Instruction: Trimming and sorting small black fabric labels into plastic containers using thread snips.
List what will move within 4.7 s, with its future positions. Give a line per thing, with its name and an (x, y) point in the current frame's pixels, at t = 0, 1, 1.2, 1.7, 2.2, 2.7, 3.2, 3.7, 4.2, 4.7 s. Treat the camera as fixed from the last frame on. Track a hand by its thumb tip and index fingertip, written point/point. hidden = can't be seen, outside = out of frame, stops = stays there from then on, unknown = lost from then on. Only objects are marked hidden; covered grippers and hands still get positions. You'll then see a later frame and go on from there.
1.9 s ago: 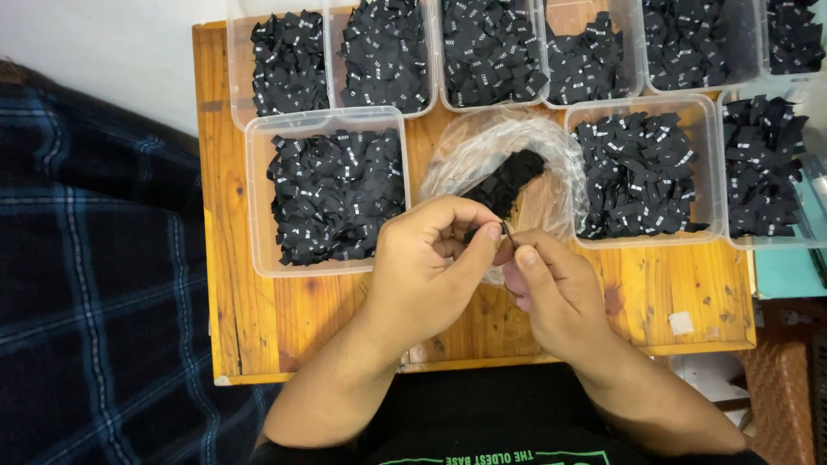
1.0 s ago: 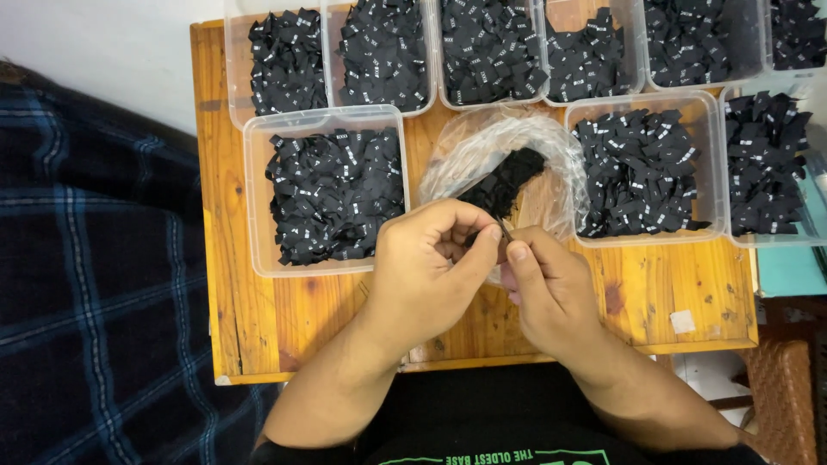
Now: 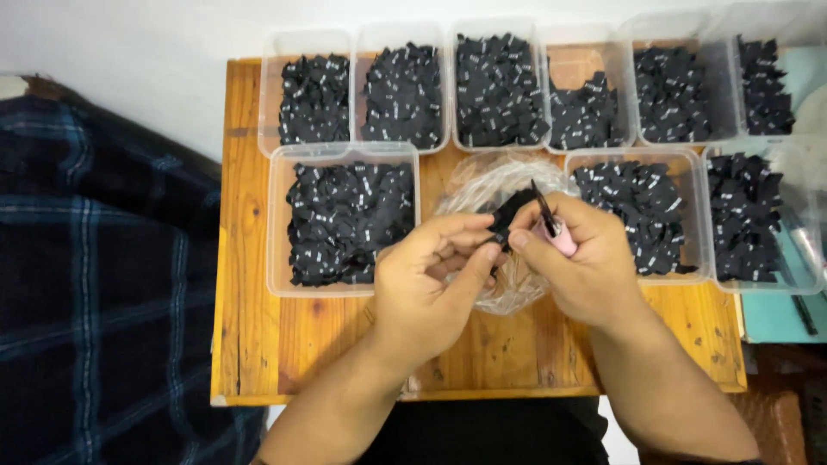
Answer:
pink-handled thread snips: (552, 225) (552, 254) (554, 254) (552, 244) (548, 243) (550, 238) (550, 160) (565, 229) (539, 229) (531, 246)
small black fabric label: (501, 239) (495, 244) (496, 245) (501, 249) (508, 245) (512, 246) (521, 237) (531, 228) (514, 210) (513, 227)
left hand: (493, 248)/(490, 220) (486, 243)/(480, 206) (483, 242)/(476, 206) (496, 253)/(493, 204) (504, 254)/(507, 238) (510, 257)/(522, 242) (515, 187)/(519, 188) (533, 224)/(540, 213) (502, 213)/(512, 205) (507, 235)/(511, 222)
right hand: (507, 234)/(511, 230) (506, 251)/(505, 243) (506, 251)/(505, 241) (504, 252)/(507, 238) (512, 246)/(514, 243) (510, 244)/(511, 242) (513, 180)/(512, 173) (532, 227)/(529, 231) (554, 237)/(522, 242) (531, 259)/(506, 249)

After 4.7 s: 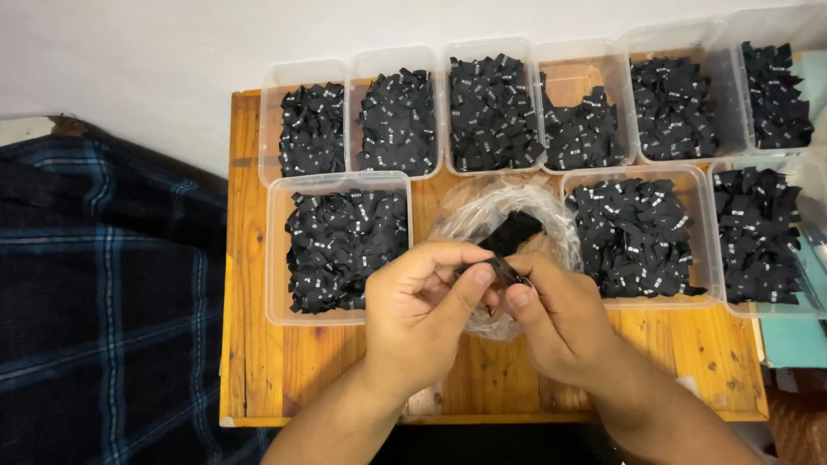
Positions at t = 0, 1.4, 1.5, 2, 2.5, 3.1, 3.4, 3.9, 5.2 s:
pink-handled thread snips: (517, 278) (513, 284) (512, 284) (512, 286) (513, 286) (529, 284) (558, 260) (572, 246) (582, 259)
small black fabric label: (492, 264) (496, 273) (495, 273) (493, 276) (495, 281) (493, 261) (500, 264) (508, 257) hidden
left hand: (486, 272)/(490, 259) (488, 277)/(494, 276) (486, 279)/(494, 277) (487, 279)/(493, 283) (493, 285)/(495, 288) (485, 273)/(492, 256) (488, 271)/(500, 258) (482, 267)/(497, 250) (372, 118)/(369, 96)
right hand: (515, 293)/(494, 279) (512, 297)/(498, 300) (512, 296)/(498, 301) (511, 300)/(501, 299) (511, 301)/(502, 296) (534, 283)/(520, 304) (525, 269)/(518, 258) (534, 253)/(533, 261) (545, 267)/(539, 216)

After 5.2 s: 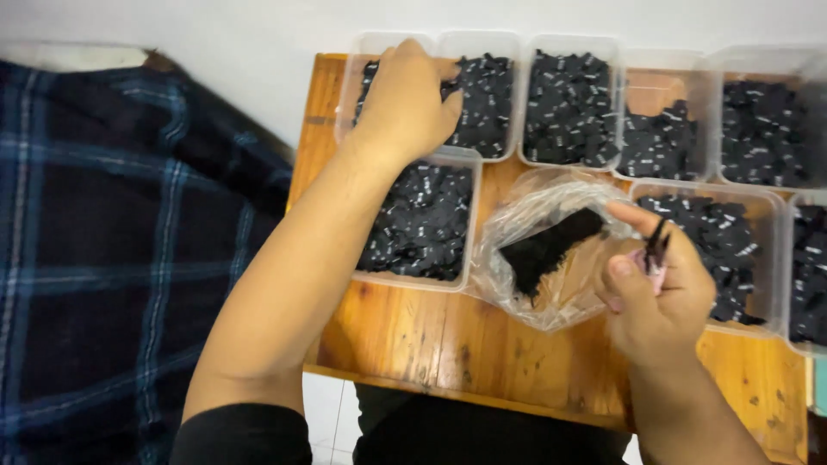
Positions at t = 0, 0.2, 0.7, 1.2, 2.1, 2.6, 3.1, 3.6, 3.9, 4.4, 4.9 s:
pink-handled thread snips: (655, 256) (657, 257) (651, 266) (650, 274) (634, 264) (639, 264) (628, 260) (659, 268) (656, 268) (649, 263) (641, 268)
small black fabric label: hidden hidden hidden hidden (424, 152) (413, 167) (530, 239) (614, 256) (601, 258) (583, 252) (587, 258)
left hand: (456, 92)/(455, 71) (430, 118)/(440, 111) (406, 175)/(411, 175) (385, 158)/(409, 144) (408, 146)/(408, 152) (405, 175)/(413, 166) (518, 232)/(528, 231) (603, 259)/(607, 254) (608, 261)/(616, 250) (575, 256)/(575, 241) (585, 261)/(585, 239)
right hand: (617, 256)/(615, 208) (622, 254)/(619, 209) (614, 261)/(613, 216) (612, 263)/(613, 222) (600, 258)/(607, 214) (598, 259)/(602, 219) (591, 259)/(578, 237) (613, 270)/(601, 249) (606, 260)/(599, 249) (599, 263)/(591, 249) (588, 260)/(590, 252)

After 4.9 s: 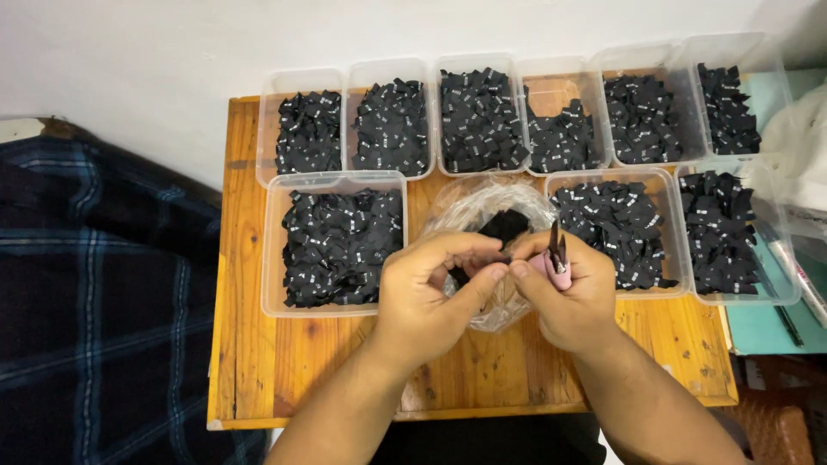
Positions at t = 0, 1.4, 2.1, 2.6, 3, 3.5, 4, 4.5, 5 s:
pink-handled thread snips: (557, 260) (504, 269) (505, 271) (505, 271) (505, 273) (504, 276) (503, 275) (503, 273) (493, 270)
small black fabric label: (507, 260) (482, 258) (484, 259) (483, 259) (484, 262) (481, 269) (480, 269) (482, 265) (471, 264)
left hand: (502, 263)/(496, 243) (468, 258)/(478, 257) (474, 262)/(481, 257) (476, 261)/(482, 259) (476, 263)/(481, 259) (477, 261)/(482, 269) (475, 264)/(482, 275) (477, 262)/(484, 271) (469, 263)/(472, 267)
right hand: (511, 260)/(511, 252) (500, 269)/(491, 269) (498, 278)/(490, 276) (503, 276)/(495, 284) (505, 280)/(500, 287) (500, 285)/(495, 284) (503, 284)/(494, 286) (501, 282)/(494, 285) (494, 276)/(486, 281)

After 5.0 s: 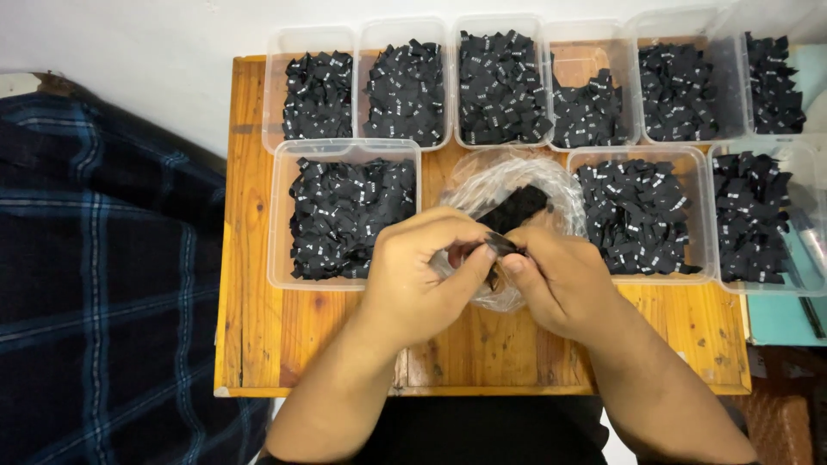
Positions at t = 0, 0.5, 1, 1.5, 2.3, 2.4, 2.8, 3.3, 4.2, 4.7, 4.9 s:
pink-handled thread snips: (512, 249) (517, 246) (560, 246) (570, 243) (575, 232) (575, 232) (572, 238) (576, 236) (534, 246) stops
small black fabric label: (492, 242) (500, 241) (502, 236) (517, 237) (518, 236) (519, 235) (522, 242) (524, 246) (501, 243) stops
left hand: (490, 240)/(494, 245) (492, 244)/(498, 242) (494, 238)/(493, 224) (504, 245)/(499, 223) (504, 240)/(505, 225) (507, 242)/(504, 227) (518, 249)/(514, 231) (522, 249)/(523, 225) (491, 241)/(495, 234) stops
right hand: (513, 255)/(503, 261) (520, 251)/(507, 262) (512, 253)/(519, 235) (521, 239)/(523, 230) (534, 235)/(529, 230) (531, 237)/(527, 230) (524, 239)/(526, 233) (533, 245)/(529, 239) (518, 246)/(514, 243) stops

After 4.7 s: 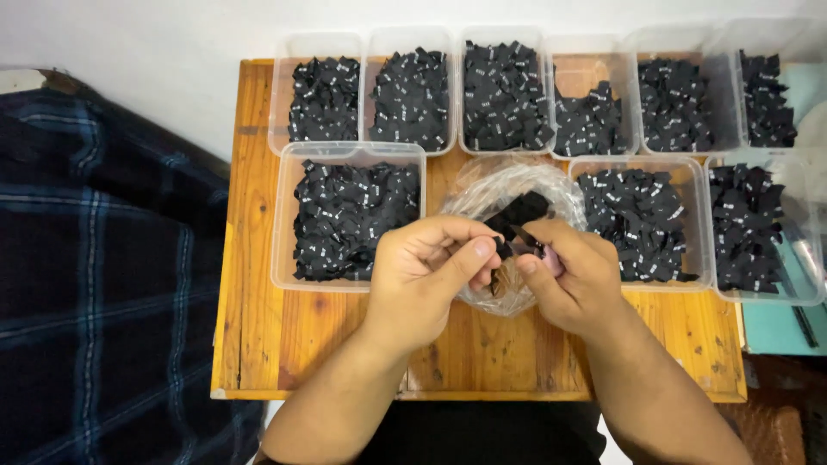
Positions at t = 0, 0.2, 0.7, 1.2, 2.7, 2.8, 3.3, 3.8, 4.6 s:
pink-handled thread snips: (540, 249) (539, 248) (537, 249) (536, 253) (527, 251) (528, 251) (527, 252) (527, 254) (571, 240)
small black fabric label: (503, 247) (505, 244) (509, 246) (510, 252) (494, 235) (494, 235) (499, 241) (502, 244) (521, 242)
left hand: (489, 240)/(497, 238) (491, 241)/(497, 237) (495, 245)/(500, 241) (508, 248)/(511, 244) (484, 234)/(492, 235) (486, 237)/(494, 238) (490, 240)/(494, 238) (490, 242)/(496, 239) (512, 245)/(514, 219)

